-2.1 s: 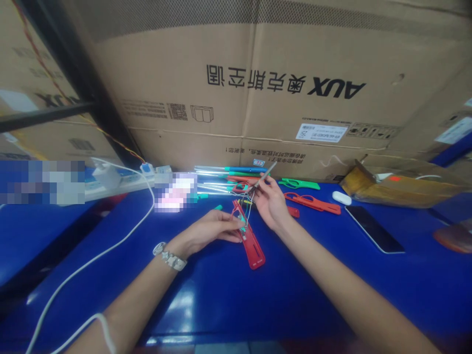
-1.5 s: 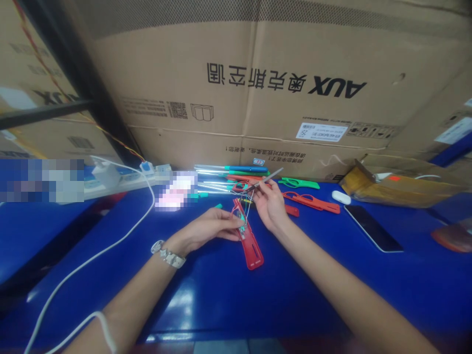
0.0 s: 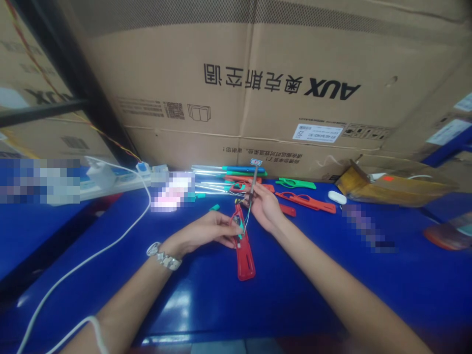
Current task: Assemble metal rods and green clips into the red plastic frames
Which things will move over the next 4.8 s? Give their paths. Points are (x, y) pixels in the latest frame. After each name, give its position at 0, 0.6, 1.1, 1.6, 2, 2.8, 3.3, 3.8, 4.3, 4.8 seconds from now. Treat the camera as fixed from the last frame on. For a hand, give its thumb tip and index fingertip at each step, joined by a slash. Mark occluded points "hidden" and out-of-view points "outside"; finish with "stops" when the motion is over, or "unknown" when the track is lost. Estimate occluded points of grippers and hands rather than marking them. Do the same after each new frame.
red plastic lighter frame: (244, 251) (248, 241) (247, 245) (247, 250) (245, 255) (247, 250) (247, 247) (248, 240) (250, 229) (245, 218)
metal rod with wires: (254, 183) (262, 178) (265, 177) (263, 176) (254, 179) (249, 179) (245, 177) (239, 170) (229, 173) (211, 179)
green plastic clip: (240, 230) (240, 223) (241, 226) (241, 229) (241, 233) (242, 230) (242, 227) (241, 221) (241, 216) hidden
left hand: (246, 233)/(245, 237) (244, 224)/(247, 227) (244, 227)/(246, 230) (246, 231)/(245, 234) (246, 235)/(246, 237) (245, 231)/(246, 235) (246, 227)/(247, 230) (246, 221)/(245, 226) (245, 216)/(235, 216) (240, 209)/(227, 212)
right hand: (251, 185)/(250, 180) (258, 182)/(261, 179) (259, 182)/(264, 179) (257, 182)/(261, 176) (251, 182)/(252, 177) (248, 185)/(247, 180) (244, 187)/(241, 180) (237, 190)/(240, 192) (229, 192)/(235, 195) (224, 199)/(233, 201)

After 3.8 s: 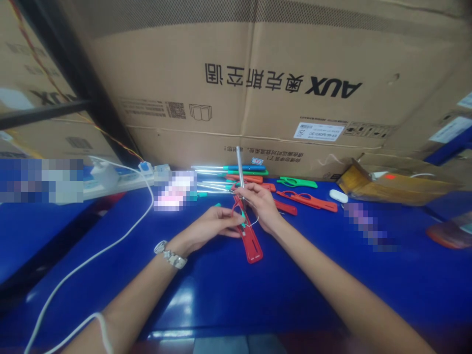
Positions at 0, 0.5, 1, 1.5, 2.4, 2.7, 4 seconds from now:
red plastic lighter frame: (249, 238) (251, 227) (246, 217) (231, 207) (243, 205) (244, 205) (248, 210)
metal rod with wires: (240, 169) (230, 172) (212, 178) (212, 187) (201, 190) (198, 188) (195, 184)
green plastic clip: (243, 219) (242, 215) hidden hidden hidden hidden (231, 201)
clear lighter fuel tank: (243, 232) (239, 231) (238, 231) (239, 231) (232, 225) (230, 223) (242, 207)
left hand: (247, 220)/(246, 224) (246, 214)/(236, 215) (241, 207)/(228, 211) (239, 207)/(232, 207) (221, 187)/(220, 190) (223, 189)/(219, 191) (220, 186)/(216, 187)
right hand: (238, 189)/(241, 191) (230, 190)/(237, 194) (225, 197)/(234, 200) (230, 199)/(225, 198) (232, 204)/(230, 200) (232, 203)/(231, 199) (252, 201)/(233, 198)

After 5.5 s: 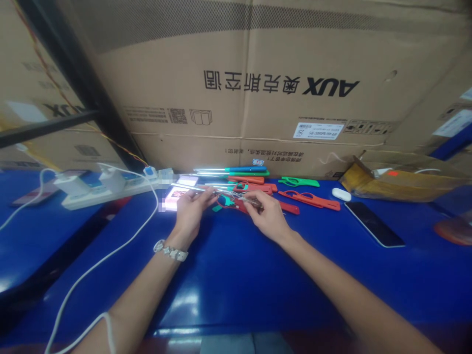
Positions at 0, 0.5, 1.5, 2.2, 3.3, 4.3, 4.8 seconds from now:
metal rod with wires: (194, 189) (195, 189) (196, 188) (194, 189) (197, 188) (187, 181) (184, 177)
right hand: (245, 203)/(241, 199) (241, 205)/(239, 201) (240, 207)/(240, 204) (240, 207)/(236, 203) (238, 208)/(243, 207) stops

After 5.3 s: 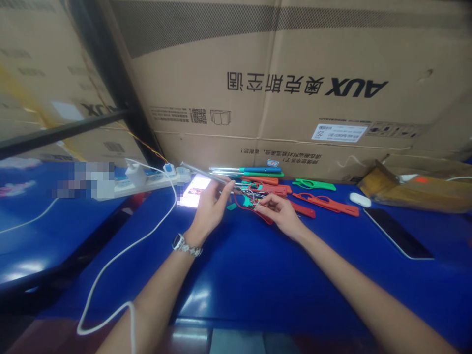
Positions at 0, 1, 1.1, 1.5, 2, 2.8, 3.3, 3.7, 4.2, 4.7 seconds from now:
red plastic lighter frame: (257, 211) (256, 211) (257, 212) (258, 212) (259, 212) (262, 213) (264, 218) (262, 212) (263, 216) (264, 219)
metal rod with wires: (204, 173) (203, 174) (204, 176) (206, 177) (210, 178) (217, 185) (224, 185) (228, 187) (225, 184) (223, 183)
green plastic clip: (246, 202) (245, 202) (245, 203) (246, 203) (247, 204) (251, 206) (251, 208) stops
left hand: (233, 183)/(232, 183) (232, 183)/(230, 184) (232, 184)/(231, 184) (233, 186)/(230, 182) (233, 187)/(230, 178) (238, 191)/(239, 192) (244, 192)/(241, 192) (248, 195)/(244, 193) stops

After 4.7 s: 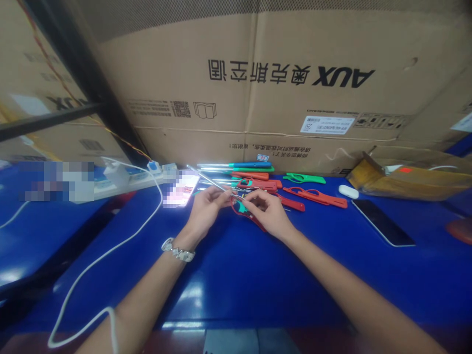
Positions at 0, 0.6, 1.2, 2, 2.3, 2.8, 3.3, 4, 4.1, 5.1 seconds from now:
green plastic clip: (242, 207) (240, 208) (241, 208) (239, 208) (236, 209) (237, 209) (238, 209) (238, 209) (239, 209) (231, 237)
right hand: (242, 202)/(246, 204) (247, 209)/(243, 205) (244, 204)/(247, 207) (245, 205)/(239, 206) (244, 206)/(246, 210) (245, 203)/(244, 206) (242, 204)/(250, 208) (243, 202)/(247, 208) (241, 203)/(247, 208) (239, 195)/(236, 202)

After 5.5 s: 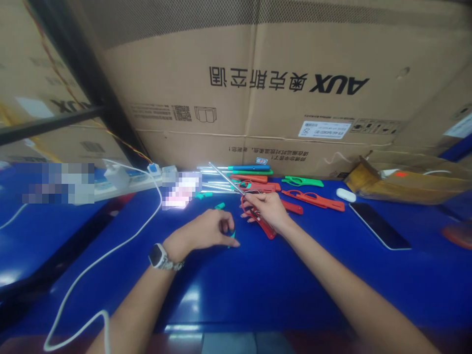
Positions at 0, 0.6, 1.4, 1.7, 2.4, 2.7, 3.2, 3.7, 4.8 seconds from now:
metal rod with wires: (226, 178) (237, 170) (235, 169) (236, 170) (239, 169) (241, 169) (245, 166) (240, 166) (229, 176)
green plastic clip: (232, 237) (244, 198) (245, 192) (249, 193) (250, 194) (251, 196) (253, 197) (253, 205) (248, 208)
left hand: (238, 243)/(233, 232) (249, 203)/(250, 192) (249, 200)/(245, 185) (251, 200)/(247, 199) (253, 201)/(253, 201) (250, 203)/(252, 204) (251, 202)/(255, 198) (256, 201)/(240, 198) (250, 209)/(249, 207)
right hand: (242, 194)/(243, 201) (248, 189)/(246, 195) (246, 190)/(245, 198) (247, 190)/(243, 197) (250, 191)/(244, 193) (251, 191)/(245, 193) (255, 189)/(249, 188) (251, 189)/(247, 191) (246, 198)/(240, 195)

